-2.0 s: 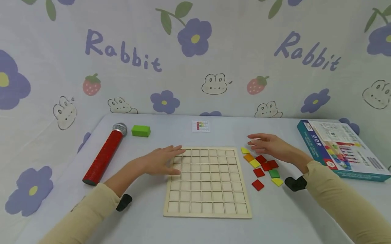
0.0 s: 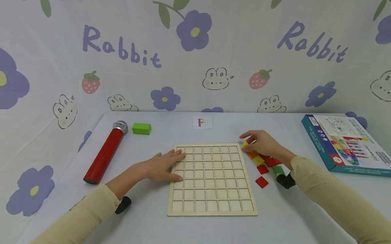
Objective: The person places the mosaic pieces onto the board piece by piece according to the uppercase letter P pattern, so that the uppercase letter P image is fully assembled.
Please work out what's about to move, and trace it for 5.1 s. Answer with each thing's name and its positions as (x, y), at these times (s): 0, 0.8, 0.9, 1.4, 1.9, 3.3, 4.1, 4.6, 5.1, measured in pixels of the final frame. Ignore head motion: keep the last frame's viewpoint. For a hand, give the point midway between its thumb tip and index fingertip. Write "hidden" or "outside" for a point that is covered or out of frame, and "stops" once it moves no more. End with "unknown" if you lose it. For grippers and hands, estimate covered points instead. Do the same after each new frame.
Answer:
yellow square mosaic tile: (245, 145) (233, 142) (231, 143) (223, 148) (219, 153) stops
right hand: (241, 141) (232, 140) (230, 141) (223, 146) (219, 149) (248, 129) (249, 144) stops

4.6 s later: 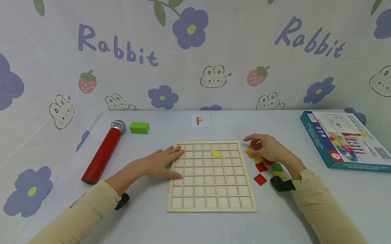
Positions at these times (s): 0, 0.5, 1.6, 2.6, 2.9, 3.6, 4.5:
orange square mosaic tile: (250, 150) (248, 145) (217, 149) (207, 154) stops
right hand: (245, 146) (246, 143) (219, 145) (211, 147) (211, 145) (236, 139) (266, 144)

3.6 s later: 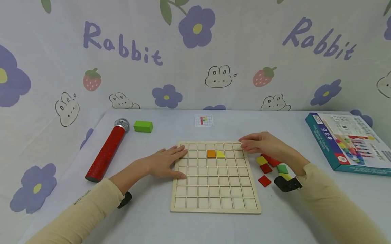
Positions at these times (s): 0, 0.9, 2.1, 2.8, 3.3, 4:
red square mosaic tile: (282, 159) (282, 159) (295, 160) (266, 151) (236, 151) (210, 153)
right hand: (240, 140) (270, 145) (283, 156) (262, 147) (236, 147) (212, 147)

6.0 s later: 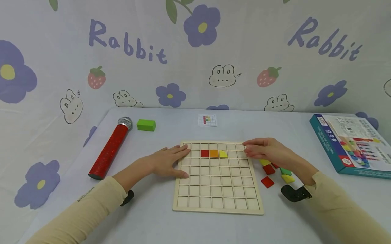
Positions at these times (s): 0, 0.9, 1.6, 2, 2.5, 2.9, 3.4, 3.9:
red square mosaic tile: (268, 182) (268, 182) (270, 183) (272, 183) (272, 182) (267, 172) (248, 163) (229, 160)
right hand: (243, 144) (255, 167) (260, 176) (261, 175) (262, 175) (262, 168) (246, 158) (229, 155)

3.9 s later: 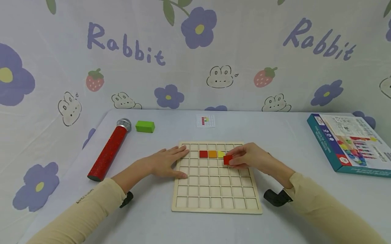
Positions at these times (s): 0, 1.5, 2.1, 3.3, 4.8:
red square mosaic tile: (228, 160) (204, 162) stops
right hand: (228, 155) (209, 154) (235, 150) (263, 158) (264, 160)

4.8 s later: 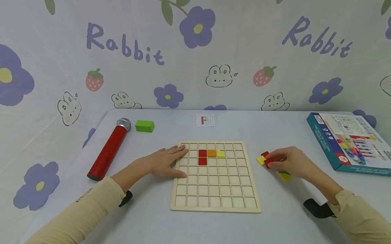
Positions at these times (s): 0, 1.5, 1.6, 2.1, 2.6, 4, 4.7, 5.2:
red square mosaic tile: (269, 163) (222, 167) (220, 167) (209, 168) (204, 169) stops
right hand: (263, 159) (222, 161) (220, 162) (210, 162) (205, 163) (225, 157) (256, 143) (268, 142)

